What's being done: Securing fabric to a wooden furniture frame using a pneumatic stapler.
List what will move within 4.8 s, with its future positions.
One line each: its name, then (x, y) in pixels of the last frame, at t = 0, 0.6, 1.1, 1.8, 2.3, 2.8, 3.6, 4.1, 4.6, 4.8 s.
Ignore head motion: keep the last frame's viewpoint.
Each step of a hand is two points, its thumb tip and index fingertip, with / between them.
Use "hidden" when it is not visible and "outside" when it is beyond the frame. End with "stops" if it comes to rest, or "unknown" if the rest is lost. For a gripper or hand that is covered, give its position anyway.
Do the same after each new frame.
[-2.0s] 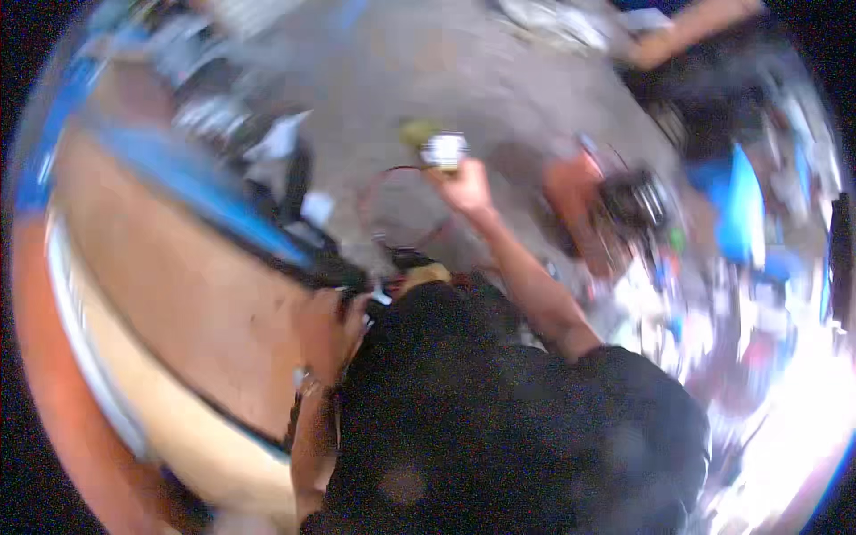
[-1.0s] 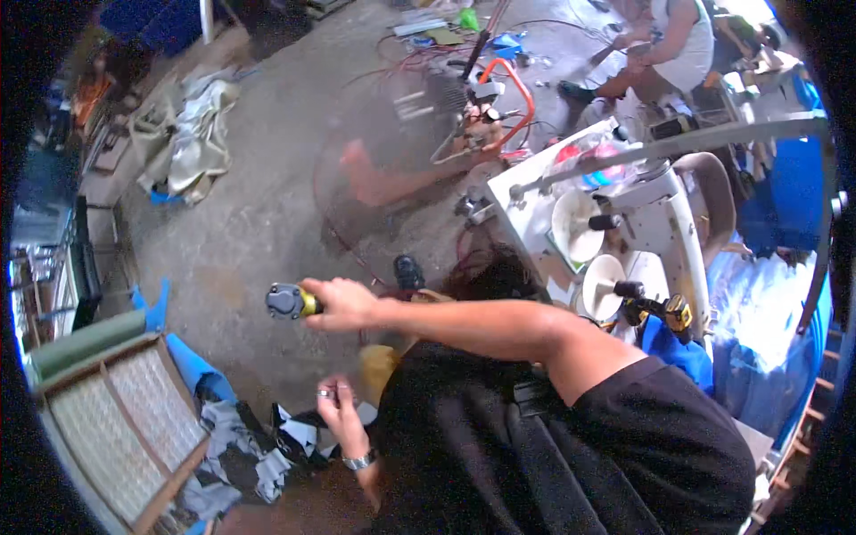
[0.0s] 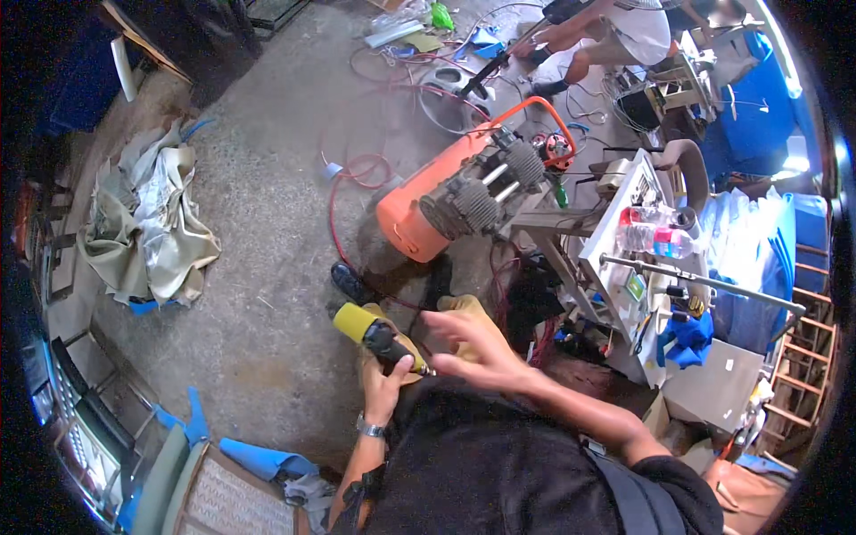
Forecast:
yellow pneumatic stapler: (374, 336) (292, 338) (323, 262) (316, 236) (371, 137) (409, 98) (416, 107) (379, 134) (336, 197) (343, 189)
black compressor power cord: hidden hidden hidden (494, 149) (531, 85) (593, 110) (640, 136) (598, 161) (568, 155) (567, 140)
left hand: (407, 357)/(399, 343) (290, 325)/(297, 328) (327, 257)/(338, 257) (341, 246)/(333, 244) (395, 158)/(384, 156) (427, 126)/(419, 122) (428, 127)/(421, 127) (389, 152)/(385, 154) (336, 202)/(341, 210) (343, 193)/(348, 201)
right hand: (435, 363)/(428, 312) (551, 202)/(541, 199) (508, 127)/(502, 130) (465, 154)/(463, 151) (522, 65)/(517, 74) (625, 107)/(616, 102) (685, 115)/(674, 107) (631, 123)/(625, 121) (601, 137)/(597, 137) (592, 142)/(591, 144)

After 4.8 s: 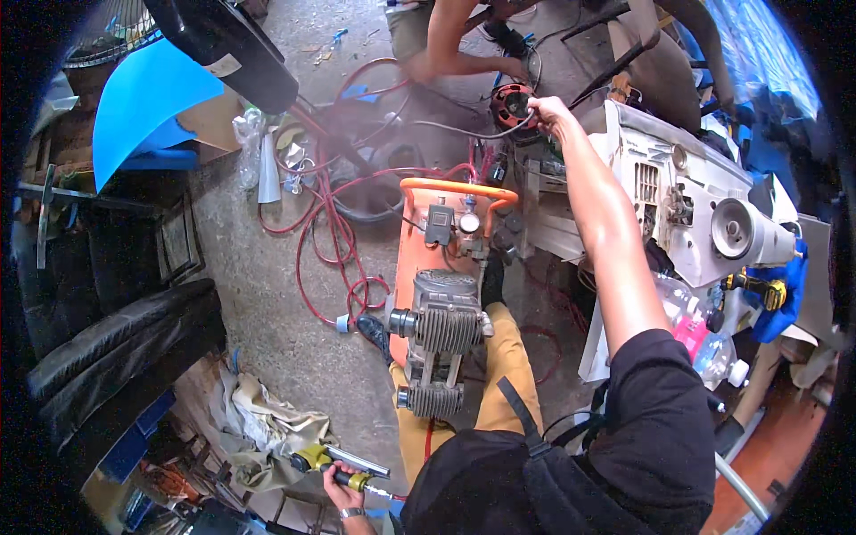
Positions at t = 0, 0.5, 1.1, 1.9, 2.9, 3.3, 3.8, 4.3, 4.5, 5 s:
yellow pneumatic stapler: (328, 463) (326, 447) (330, 461) (290, 433) outside outside outside (694, 488) (693, 486) (687, 494)
black compressor power cord: (492, 135) (489, 163) (486, 164) hidden hidden hidden hidden hidden hidden hidden
left hand: (330, 468)/(337, 466) (335, 453)/(340, 451) (339, 467)/(345, 466) (305, 453)/(304, 437) outside outside (650, 473)/(654, 460) (684, 479)/(674, 470) (688, 475)/(684, 469) (684, 481)/(679, 479)
right hand: (526, 104)/(527, 110) (515, 124)/(514, 128) (515, 148)/(516, 140) (539, 371)/(541, 371) outside (501, 512)/(501, 512) outside (683, 492)/(700, 488) (682, 489)/(699, 487) (701, 482)/(705, 476)

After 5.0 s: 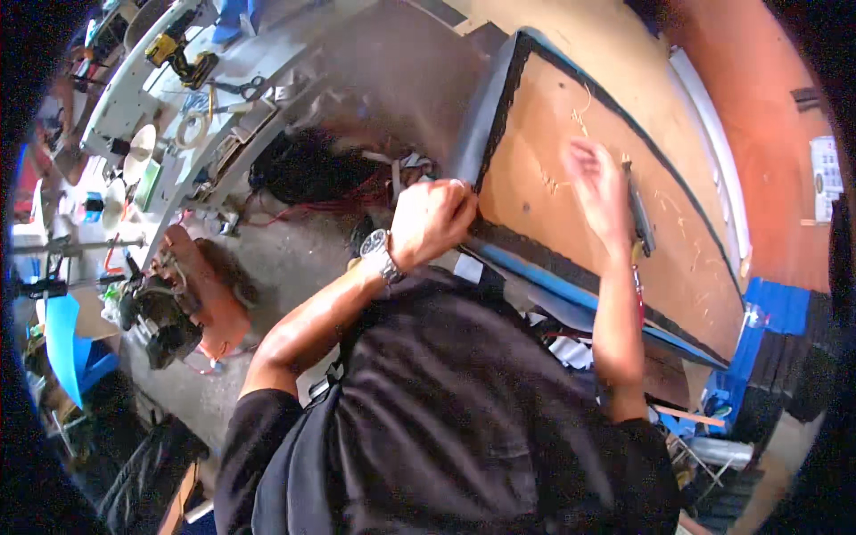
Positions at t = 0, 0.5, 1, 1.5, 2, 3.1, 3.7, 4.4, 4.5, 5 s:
black vinyl cover of wooden seat panel: (484, 118) (494, 129) (499, 127) (506, 115) (536, 106) (498, 143) (472, 147) (472, 147) (464, 150) (472, 156)
left hand: (472, 200)/(454, 209) (487, 232)/(475, 233) (496, 239)/(493, 243) (471, 114)/(473, 111) (544, 58)/(543, 37) (463, 137)/(475, 131) (438, 218)/(440, 221) (427, 215)/(433, 219) (407, 215)/(413, 215) (418, 201)/(429, 166)
right hand: (566, 162)/(574, 148) (523, 41)/(544, 59) (553, 43)/(550, 53) (563, 46)/(560, 57) (581, 87)/(586, 95) (522, 55)/(538, 82) (464, 240)/(484, 222) (475, 211)/(487, 214) (471, 209)/(489, 209) (457, 204)/(481, 204)

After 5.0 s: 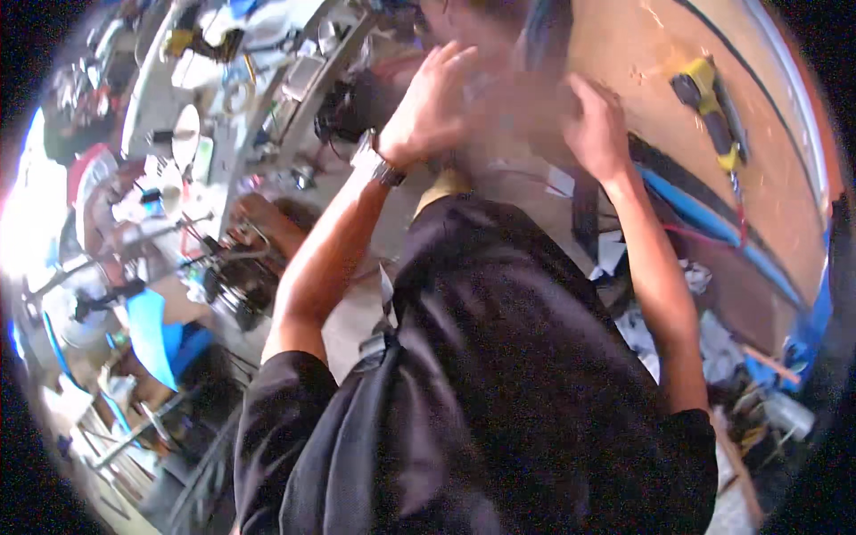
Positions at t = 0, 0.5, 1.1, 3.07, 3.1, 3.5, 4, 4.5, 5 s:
yellow pneumatic stapler: (709, 107) (697, 100) (683, 344) (475, 165) (476, 164) (494, 155) (415, 218) (414, 186) (412, 159)
black vinyl cover of wooden seat panel: (546, 47) outside outside outside outside outside outside outside outside
left hand: (497, 102)/(500, 63) (496, 138)/(528, 117) (517, 129)/(527, 122) (543, 116)/(551, 113) (545, 117)/(553, 114) (548, 123)/(556, 121) (560, 101)/(577, 102) (532, 75)/(558, 81) outside
right hand: (541, 100)/(567, 98) (698, 137)/(727, 117) (658, 298)/(691, 353) (450, 133)/(470, 157) (454, 133)/(473, 157) (482, 128)/(505, 168) (417, 190)/(429, 208) (382, 194)/(372, 200) (400, 138)/(384, 154)

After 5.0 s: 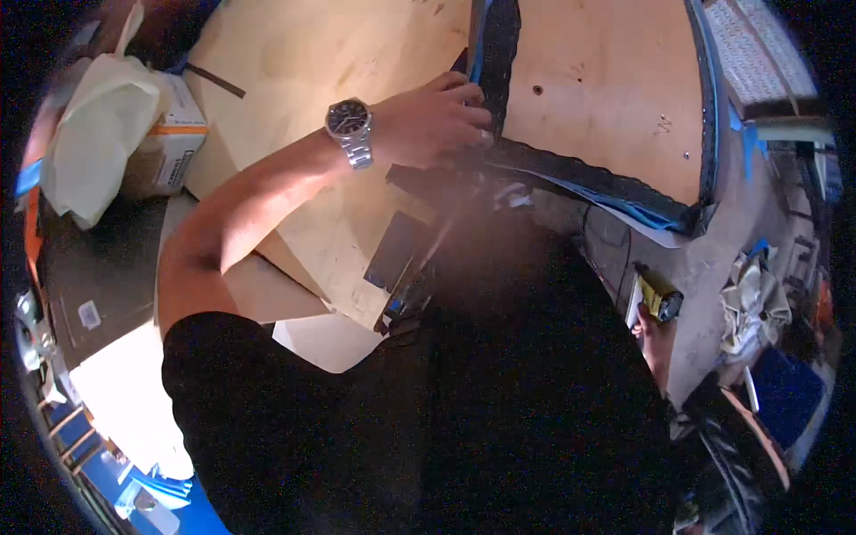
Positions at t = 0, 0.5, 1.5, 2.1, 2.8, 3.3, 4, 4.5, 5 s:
yellow pneumatic stapler: (655, 297) (676, 340) (544, 208) (635, 296) (613, 308) (603, 307) (602, 257) (610, 244) (650, 286)
black vinyl cover of wooden seat panel: (582, 187) (572, 181) (572, 175) (595, 188) (615, 203) (632, 196) (612, 191) (602, 192) (576, 184)
left hand: (460, 153)/(482, 143) (454, 156)/(481, 156) (494, 137)/(493, 130) (554, 187)/(566, 165) (595, 203)/(595, 184) (601, 193)/(598, 170) (588, 166)/(584, 152) (599, 177)/(602, 167) (525, 176)/(527, 160)
right hand: (640, 306)/(644, 316) (641, 345)/(656, 333) (500, 225)/(531, 198) (606, 298)/(628, 282) (598, 305)/(598, 306) (591, 300)/(588, 303) (590, 272)/(618, 271) (586, 253)/(616, 259) (599, 300)/(628, 280)

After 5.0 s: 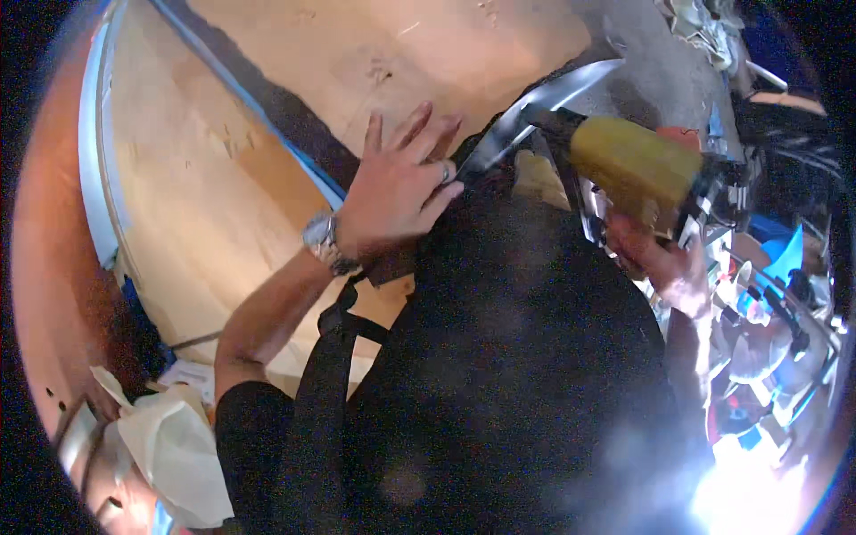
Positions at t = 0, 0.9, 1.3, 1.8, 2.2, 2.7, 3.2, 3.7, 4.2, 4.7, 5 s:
yellow pneumatic stapler: (635, 167) (603, 164) (657, 174) (641, 138) (614, 131) (665, 137) (654, 124) (645, 110) (650, 130) (629, 133) (624, 142)
black vinyl cover of wooden seat panel: (492, 144) (480, 156) (520, 147) (557, 102) (549, 108) (558, 105) (575, 95) (566, 104) (571, 101) (563, 98) (563, 102)
left hand: (451, 189)/(439, 173) (431, 158)/(428, 137) (577, 104)/(568, 71) (563, 82)/(549, 70) (560, 86)/(546, 74) (597, 71)/(595, 52) (595, 54)/(581, 49) (595, 52)/(583, 43) (578, 58)/(571, 49) (566, 46)/(566, 43) (560, 80)/(545, 68)
right hand: (607, 229)/(613, 180) (582, 201)/(582, 167) (639, 186)/(646, 170) (629, 156)/(633, 139) (613, 157)/(620, 134) (650, 149)/(648, 131) (646, 145)/(649, 126) (634, 126)/(650, 108) (635, 147)/(641, 133) (616, 161)/(637, 137) (608, 179)/(631, 144)

